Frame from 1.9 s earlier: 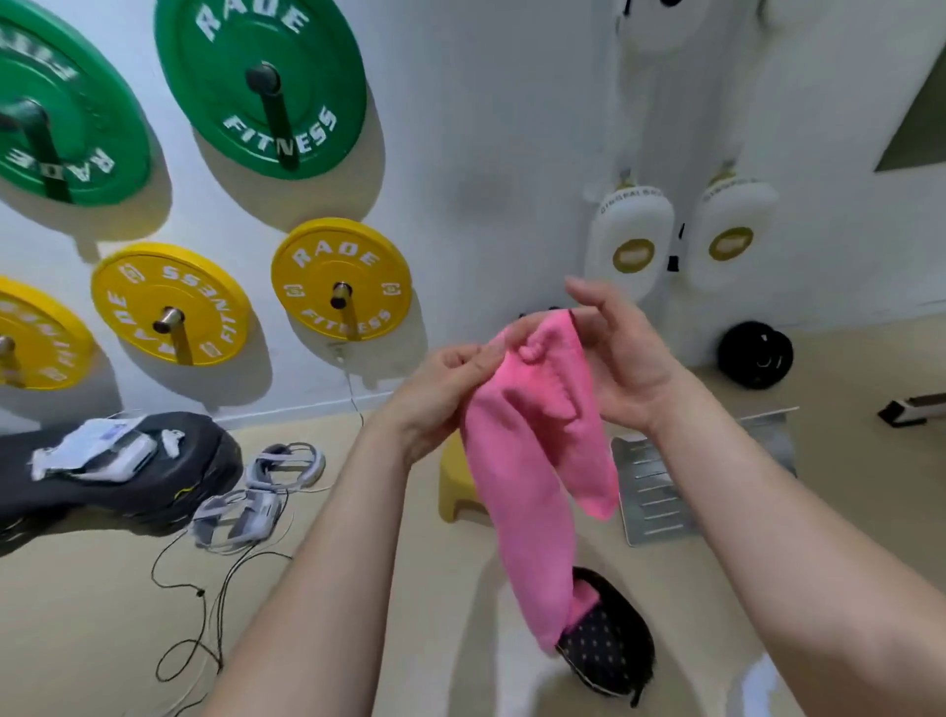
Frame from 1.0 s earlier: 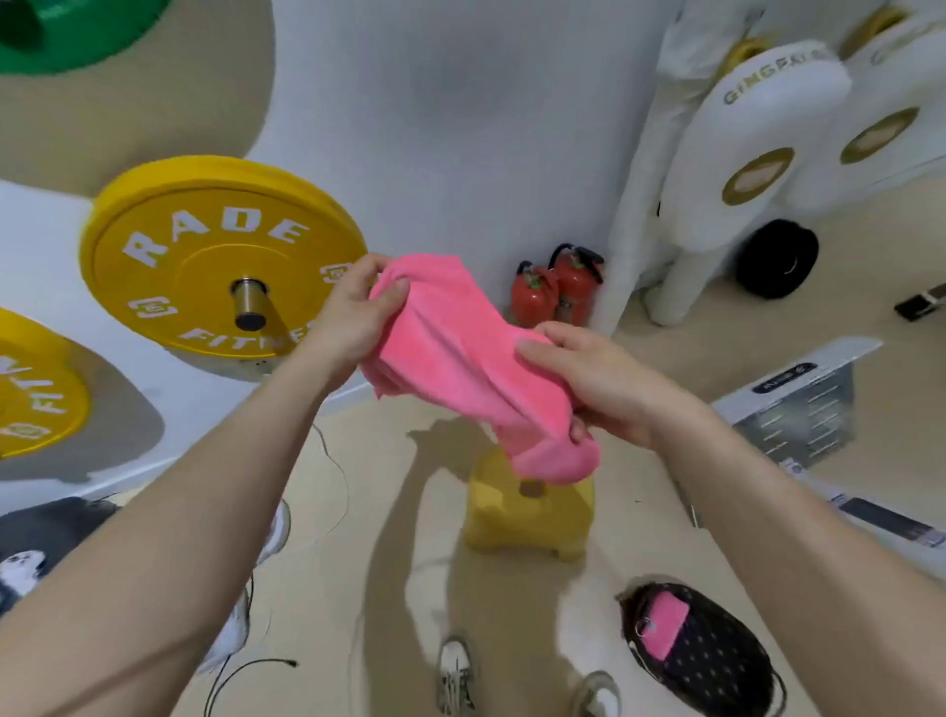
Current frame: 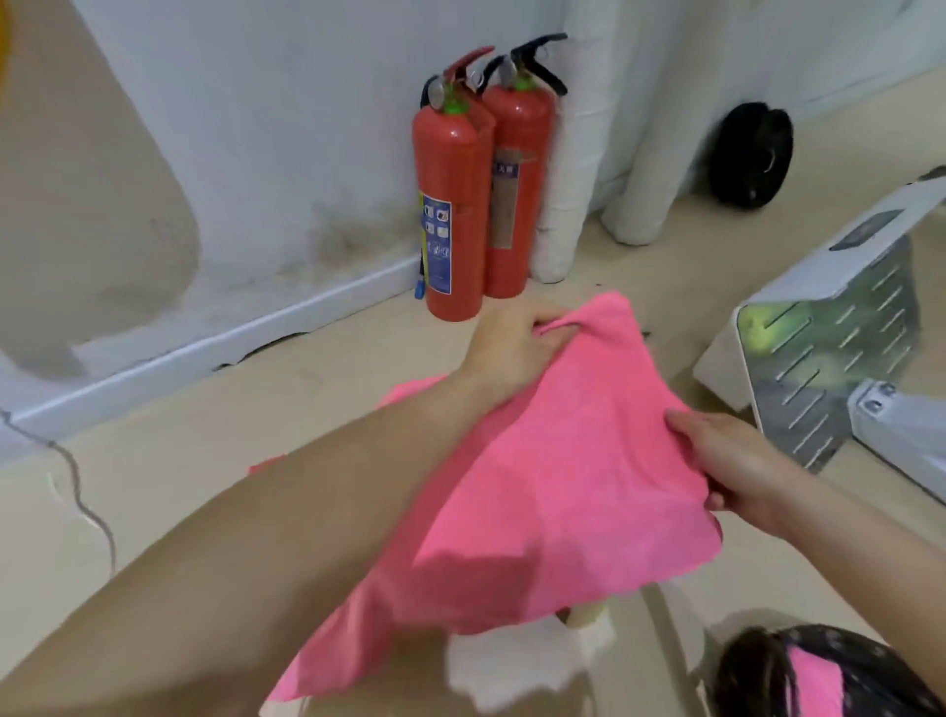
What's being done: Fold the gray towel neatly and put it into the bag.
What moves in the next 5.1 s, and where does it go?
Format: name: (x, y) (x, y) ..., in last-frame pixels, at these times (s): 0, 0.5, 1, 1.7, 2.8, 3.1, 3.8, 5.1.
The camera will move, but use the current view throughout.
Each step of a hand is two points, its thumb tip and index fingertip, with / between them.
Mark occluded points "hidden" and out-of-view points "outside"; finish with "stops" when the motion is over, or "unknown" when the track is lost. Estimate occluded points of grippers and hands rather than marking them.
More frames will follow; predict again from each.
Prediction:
pink towel: (547, 495) (520, 494) (564, 535) (569, 541) (561, 580) (556, 578) (554, 591) (553, 595)
left hand: (577, 330)/(568, 337) (444, 424)/(433, 390) (502, 459)/(469, 427) (380, 532)/(354, 533) (524, 521)/(541, 490) (498, 477)/(516, 473) (493, 428)/(496, 415) (513, 421)/(522, 412)
right hand: (665, 417)/(663, 441) (697, 453)/(709, 472) (596, 425)/(611, 387) (646, 408)/(659, 391) (555, 508)/(580, 460) (517, 467)/(527, 445) (492, 438)/(488, 440) (500, 431)/(499, 446)

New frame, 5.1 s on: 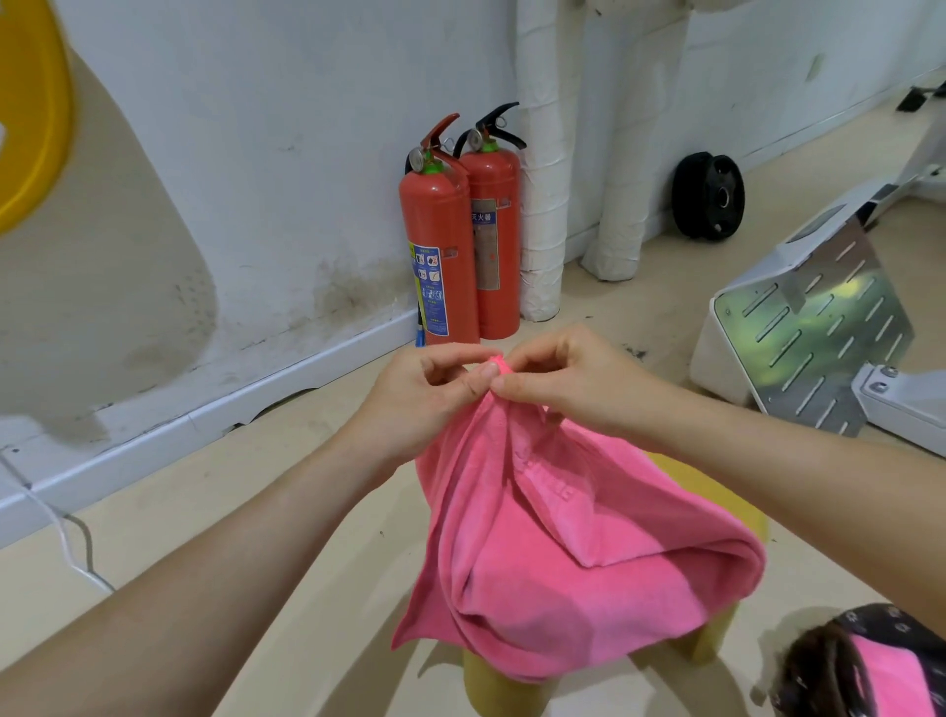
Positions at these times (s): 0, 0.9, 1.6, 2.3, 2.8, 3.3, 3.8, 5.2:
pink towel: (562, 532) (531, 385) (519, 281) (600, 528) (524, 539) (477, 511) (470, 507) (486, 501)
left hand: (500, 366)/(509, 363) (411, 338)/(361, 360) (333, 193)/(313, 257) (448, 451)/(459, 442) (383, 426)/(373, 435) (310, 371)/(313, 358) (607, 648)/(642, 592) (558, 685)/(595, 608)
right hand: (489, 376)/(491, 395) (649, 184)/(636, 206) (708, 100)/(672, 119) (694, 392)/(696, 414) (618, 373)/(621, 393) (563, 348)/(556, 344) (636, 519)/(635, 538) (653, 523)/(668, 517)

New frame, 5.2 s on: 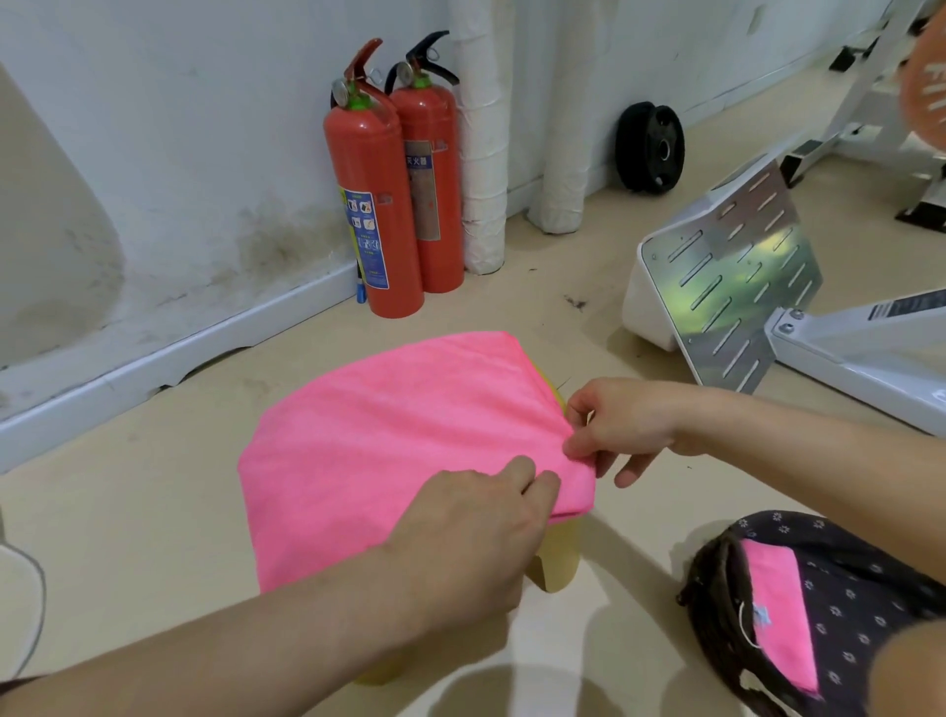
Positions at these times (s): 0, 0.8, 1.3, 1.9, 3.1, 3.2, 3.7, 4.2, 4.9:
pink towel: (406, 436) (431, 424) (434, 443) (413, 423) (432, 431) (434, 429) (432, 432) (406, 387) (418, 441)
left hand: (471, 595)/(509, 526) (396, 586)/(424, 525) (454, 572)/(473, 535) (346, 486)/(386, 491) (295, 426)/(299, 423) (289, 420)/(293, 422) (298, 431)/(283, 425) (275, 406)/(267, 404) (312, 544)/(319, 523)
right hand: (565, 448)/(578, 441) (581, 418)/(598, 405) (597, 419)/(597, 415) (485, 506)/(455, 478) (504, 331)/(519, 343) (510, 324)/(528, 342) (503, 327)/(536, 338) (485, 314)/(505, 295) (492, 325)/(495, 313)

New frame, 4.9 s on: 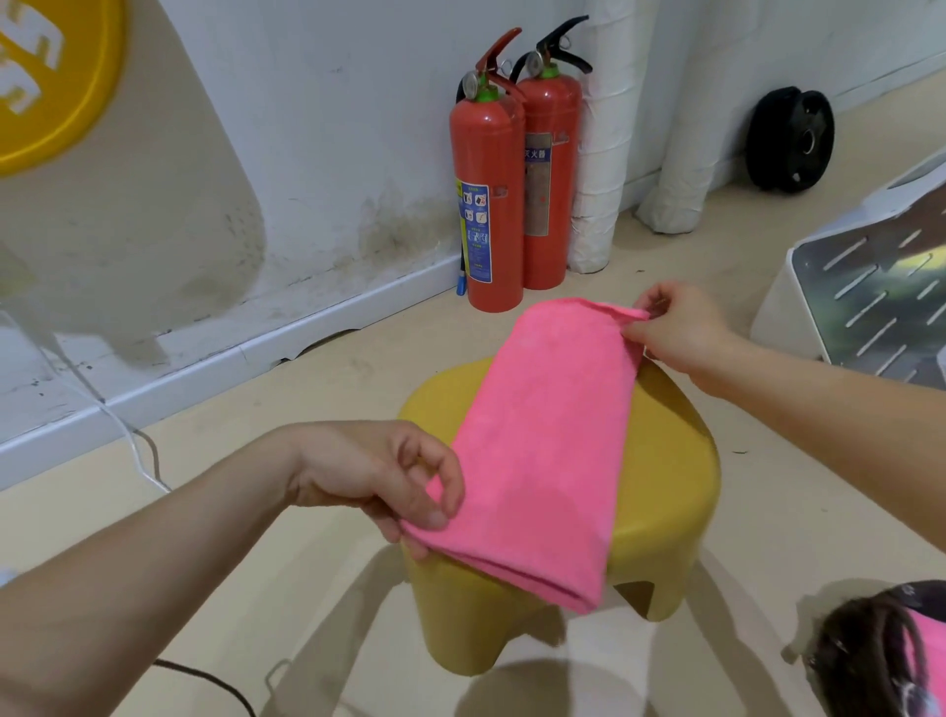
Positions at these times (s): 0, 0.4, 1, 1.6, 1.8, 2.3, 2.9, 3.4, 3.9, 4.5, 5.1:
pink towel: (544, 444) (534, 444) (526, 415) (522, 429) (526, 426) (527, 427) (545, 484) (542, 470) (533, 469) (557, 471) (532, 439)
left hand: (445, 534)/(453, 516) (457, 477)/(465, 472) (436, 472)/(441, 472) (439, 518)/(437, 499) (492, 578)/(486, 530) (525, 564)/(488, 536) (539, 619)/(527, 593) (507, 536)/(534, 564) (522, 539)/(546, 575) (581, 451)/(610, 451) (518, 387)/(496, 392)
right hand: (621, 329)/(627, 317) (522, 377)/(526, 348) (530, 505)/(513, 490) (570, 519)/(528, 496) (520, 538)/(520, 506) (562, 571)/(582, 559) (590, 380)/(579, 351) (600, 359)/(587, 365) (577, 356)/(569, 355) (520, 354)/(530, 383) (546, 386)/(559, 379)

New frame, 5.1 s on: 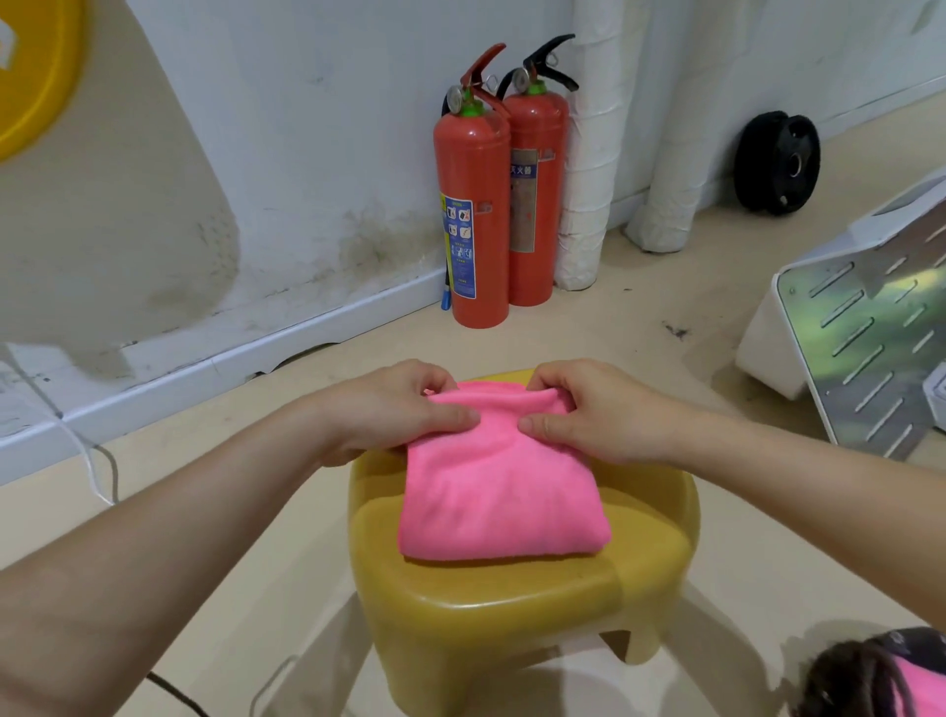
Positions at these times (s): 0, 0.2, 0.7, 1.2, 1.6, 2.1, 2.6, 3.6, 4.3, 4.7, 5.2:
pink towel: (500, 476) (501, 470) (499, 463) (507, 515) (479, 304) (503, 463) (502, 440) (498, 437) (495, 452) (495, 432) (501, 426)
left hand: (485, 420)/(464, 423) (476, 408)/(462, 404) (469, 403)/(455, 388) (456, 473)/(438, 464) (428, 388)/(447, 373) (513, 444)/(495, 440) (543, 518)/(544, 441) (519, 530)/(533, 481) (460, 431)/(446, 378) (497, 491)/(510, 461) (495, 464)/(495, 444)
right hand: (516, 418)/(530, 411) (514, 405)/(525, 394) (515, 393)/(531, 383) (526, 445)/(536, 434) (560, 373)/(553, 371) (521, 454)/(537, 440) (542, 436)/(541, 369) (511, 406)/(521, 342) (531, 423)/(520, 376) (519, 423)/(505, 378) (515, 416)/(510, 390)

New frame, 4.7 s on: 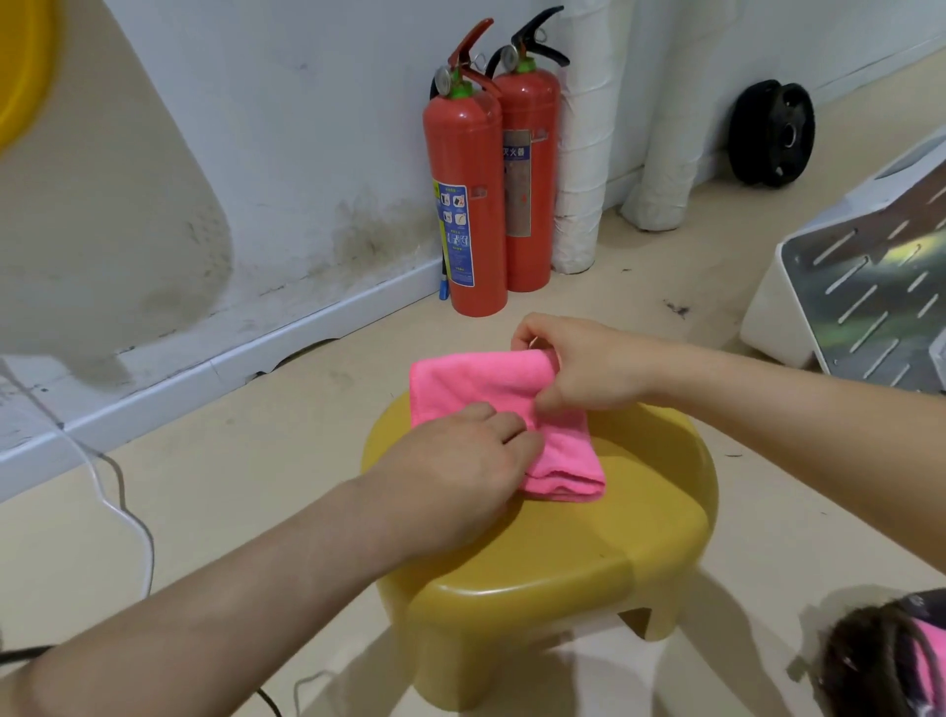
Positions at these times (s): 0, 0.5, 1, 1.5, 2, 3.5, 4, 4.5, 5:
pink towel: (506, 417) (513, 410) (533, 414) (487, 446) (499, 436) outside outside outside outside
left hand: (512, 476)/(523, 445) (509, 448)/(507, 428) (512, 407)/(501, 364) (518, 406)/(494, 400) (466, 379)/(474, 382) outside outside outside outside
right hand: (529, 406)/(513, 361) (525, 400)/(520, 373) (503, 427)/(509, 376) (494, 440)/(508, 398) (467, 391)/(502, 420) outside outside outside outside

